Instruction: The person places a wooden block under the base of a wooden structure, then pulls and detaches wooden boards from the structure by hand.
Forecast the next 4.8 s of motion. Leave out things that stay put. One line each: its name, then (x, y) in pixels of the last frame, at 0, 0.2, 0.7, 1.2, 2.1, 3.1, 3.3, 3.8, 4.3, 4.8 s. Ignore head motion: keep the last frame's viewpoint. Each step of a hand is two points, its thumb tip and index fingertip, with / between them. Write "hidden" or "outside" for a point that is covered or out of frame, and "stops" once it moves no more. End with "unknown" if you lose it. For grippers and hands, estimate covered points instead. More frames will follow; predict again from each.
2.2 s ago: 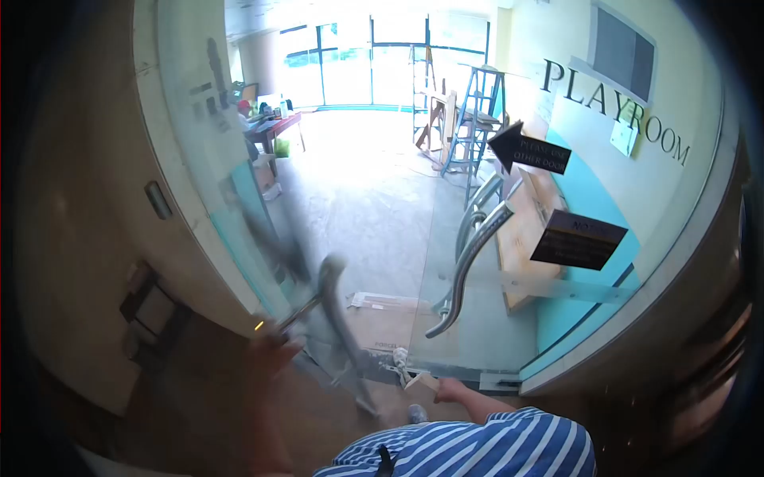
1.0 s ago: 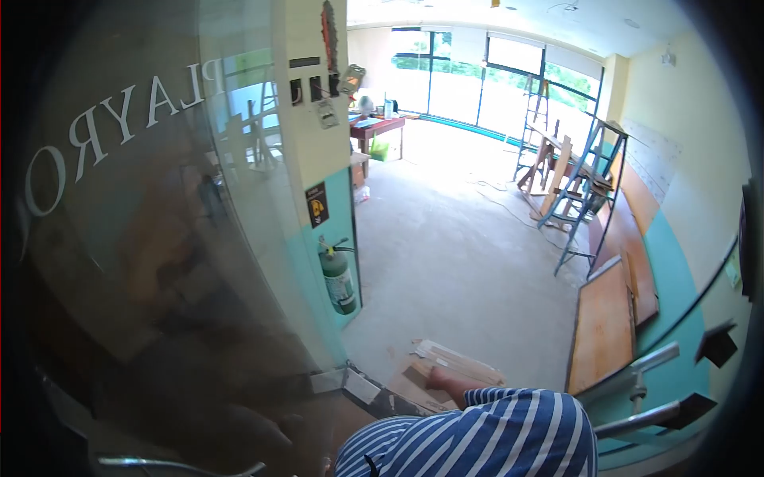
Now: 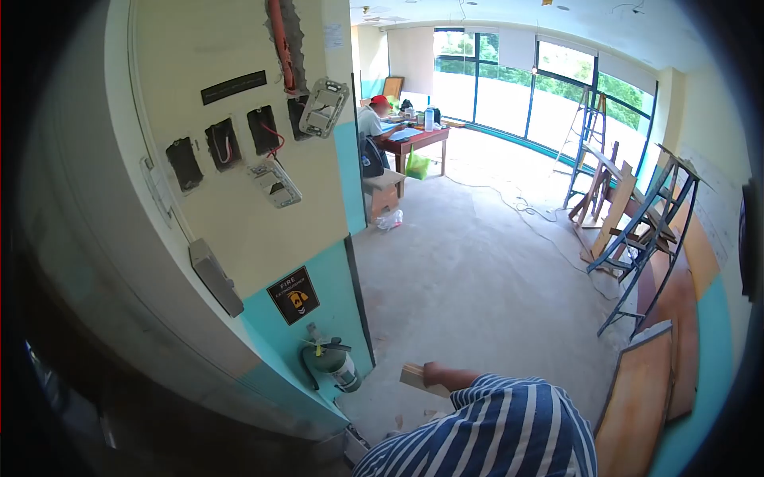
pale rectangular wooden block: (420, 378) (452, 371) (510, 369) (559, 339) (593, 257) (505, 216) (510, 198) (508, 171) (498, 161) (510, 139)
left hand: (304, 473)/(261, 476) (354, 455)/(316, 457) (466, 413)/(443, 416) (515, 367)/(499, 371) (579, 242)/(572, 248) (507, 216)/(499, 216) (511, 197)/(503, 197) (508, 170)/(501, 169) (499, 160)/(495, 160) (510, 139)/(505, 137)
right hand: (430, 386)/(431, 373) (456, 382)/(459, 371) (518, 375)/(516, 368) (561, 343)/(562, 338) (596, 255)/(593, 262) (585, 228)/(589, 232) (583, 231)/(585, 238) (559, 190)/(561, 194) (547, 168)/(549, 171) (546, 166)/(547, 169)

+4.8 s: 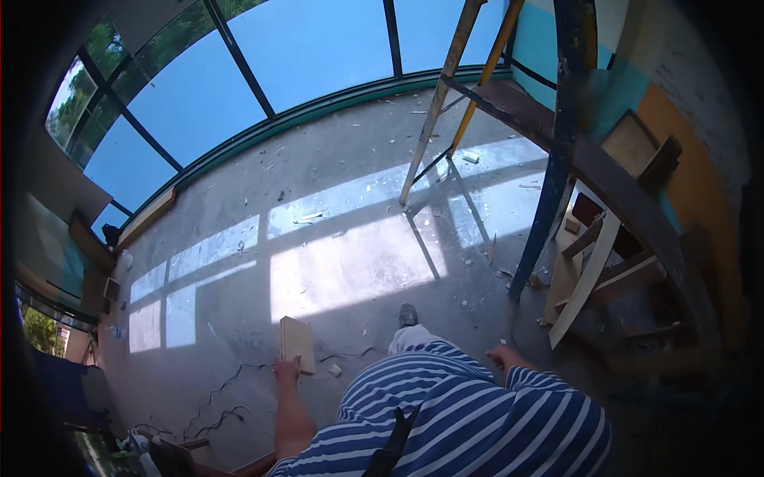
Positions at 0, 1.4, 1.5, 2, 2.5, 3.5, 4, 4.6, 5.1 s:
pale rectangular wooden block: (297, 345) (323, 105) (327, 102) (402, 53) (462, 60) (608, 124) (627, 147) (673, 209) (685, 234)
left hand: (301, 359)/(284, 359) (314, 106)/(310, 105) (319, 103)/(314, 102) (400, 52)/(396, 51) (455, 55)/(458, 55) (604, 119)/(606, 118) (625, 144)/(625, 142) (673, 204)/(675, 203) (684, 229)/(684, 227)
right hand: (484, 353)/(491, 356) (403, 131)/(406, 139) (406, 124)/(409, 132) (441, 99)/(439, 105) (490, 93)/(488, 100) (560, 140)/(554, 140) (619, 184)/(613, 184) (694, 231)/(692, 239) (717, 263)/(714, 271)

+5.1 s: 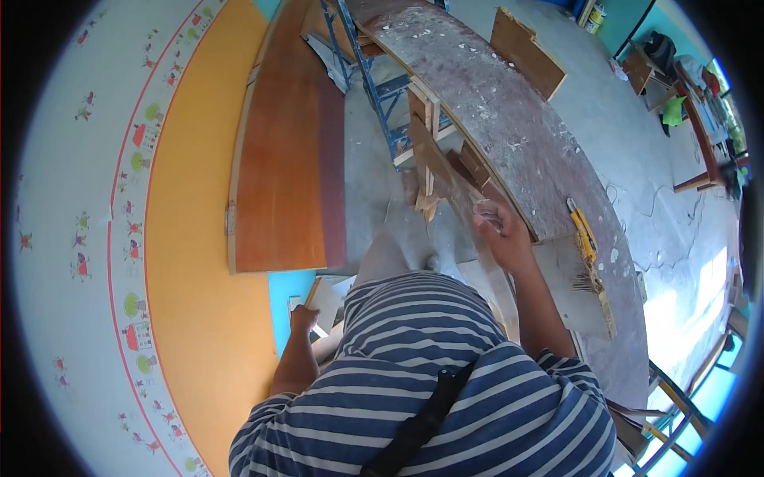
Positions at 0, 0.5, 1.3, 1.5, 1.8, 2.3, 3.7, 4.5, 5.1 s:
pale rectangular wooden block: (315, 301) (325, 242) (383, 195) (393, 194) (399, 188) (400, 190) (404, 189) (416, 192) (417, 192)
small splintered plywood scrap: (426, 206) (426, 206) (426, 206) (426, 201) (426, 199) (442, 212) (446, 221) stops
left hand: (319, 312)/(307, 314) (322, 250)/(307, 245) (378, 199)/(374, 201) (388, 197)/(386, 199) (392, 192)/(391, 193) (392, 193)/(391, 194) (394, 194)/(389, 191) (407, 195)/(406, 190) (409, 195)/(409, 192)
right hand: (477, 221)/(481, 207) (453, 203)/(458, 195) (403, 210)/(420, 211) (410, 204)/(429, 204) (412, 202)/(431, 198) (425, 217)/(445, 213) (419, 180)/(427, 175) stops

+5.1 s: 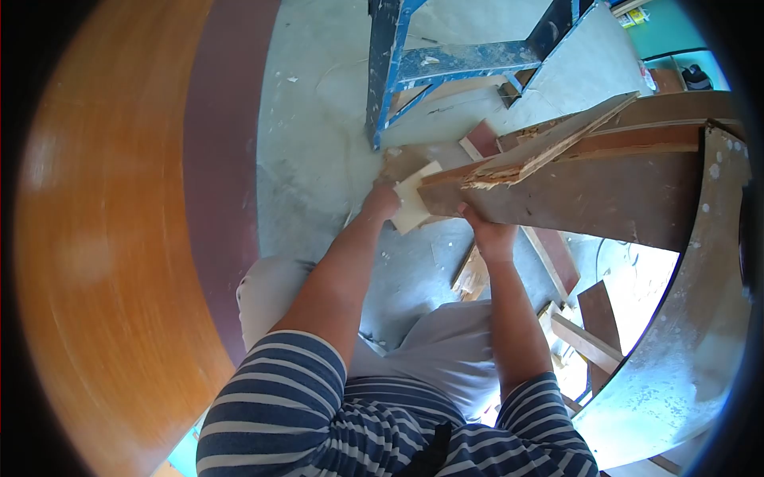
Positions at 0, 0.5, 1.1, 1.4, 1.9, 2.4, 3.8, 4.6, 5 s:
pale rectangular wooden block: (413, 198) (436, 231) (418, 199) (421, 199) (418, 223) (426, 218) stops
brown plywood support leg: (573, 194) (579, 201) (573, 191) (577, 193) (532, 170) (518, 163) (501, 141) (503, 162) (520, 174)
left hand: (399, 205)/(397, 196) (428, 248)/(412, 204) (410, 231)/(399, 192) (408, 223)/(400, 184) (442, 233)/(431, 169) (468, 228)/(460, 170) (468, 226)/(465, 174) (459, 216)/(461, 169) (453, 214)/(458, 167)
right hand: (464, 208)/(481, 193) (460, 212)/(478, 197) (462, 211)/(479, 196) (460, 212)/(477, 198) (471, 225)/(487, 209) (584, 214)/(594, 220) (522, 380)/(526, 376) (520, 379)/(520, 375) (523, 365)/(527, 364)

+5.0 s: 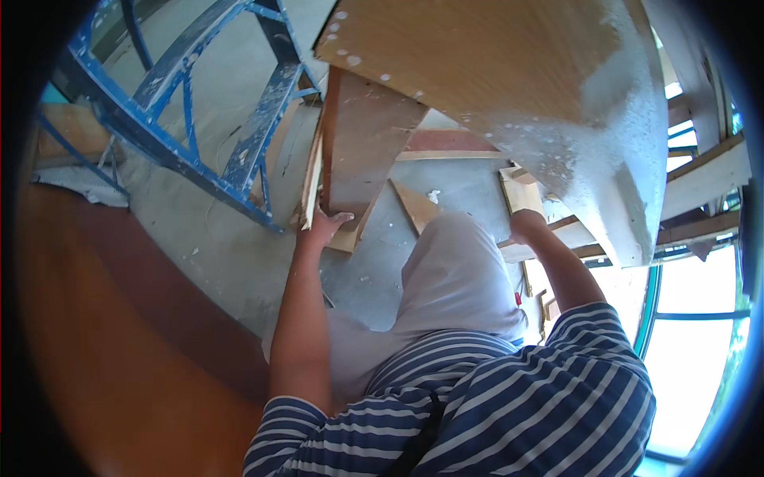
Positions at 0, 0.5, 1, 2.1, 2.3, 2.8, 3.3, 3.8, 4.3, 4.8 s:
pale rectangular wooden block: (344, 237) (342, 236) (347, 229) (296, 253) (297, 254) (300, 251) (301, 255) (307, 271) stops
brown plywood support leg: (366, 141) (386, 130) (374, 118) (369, 133) (369, 134) (361, 141) stops
left hand: (350, 217)/(322, 191) (353, 248)/(322, 230) (353, 246)/(320, 230) (324, 270)/(287, 256) (322, 269)/(289, 255) (321, 272)/(283, 258) (327, 271)/(283, 267) (393, 334)/(318, 329) (363, 452)/(314, 442) (503, 328)/(463, 312)
right hand: (513, 234)/(517, 230) (360, 213)/(367, 187) (351, 203)/(350, 184) (353, 207)/(358, 196) (353, 208)/(356, 194) (351, 208)/(352, 176) (366, 224)/(368, 187) (509, 306)/(481, 254) (675, 306)/(663, 281) (655, 408)/(647, 406)

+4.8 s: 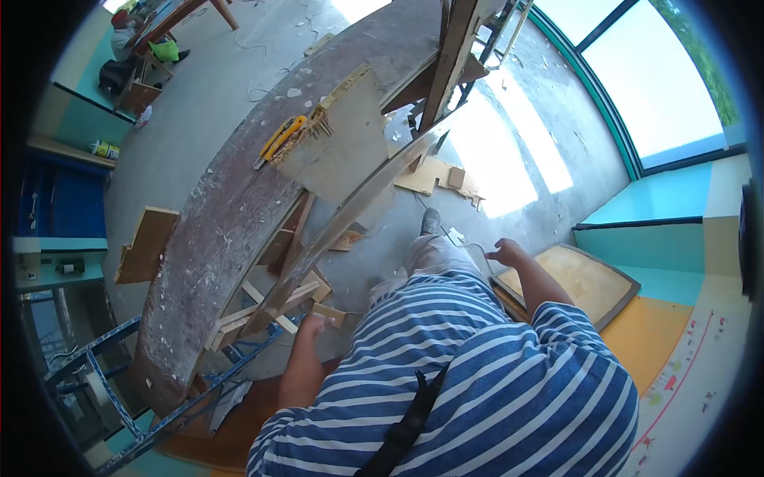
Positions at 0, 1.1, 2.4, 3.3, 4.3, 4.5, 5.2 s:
left hand: (333, 320)/(326, 322) (517, 126)/(507, 122) (536, 1)/outside outside outside/(357, 7) (344, 6)/(349, 15) (249, 101)/(263, 109)
right hand: (486, 258)/(498, 247) (598, 173)/(597, 180) (575, 16)/(578, 18) outside outside (237, 14)/(243, 14) (167, 103)/(179, 103)

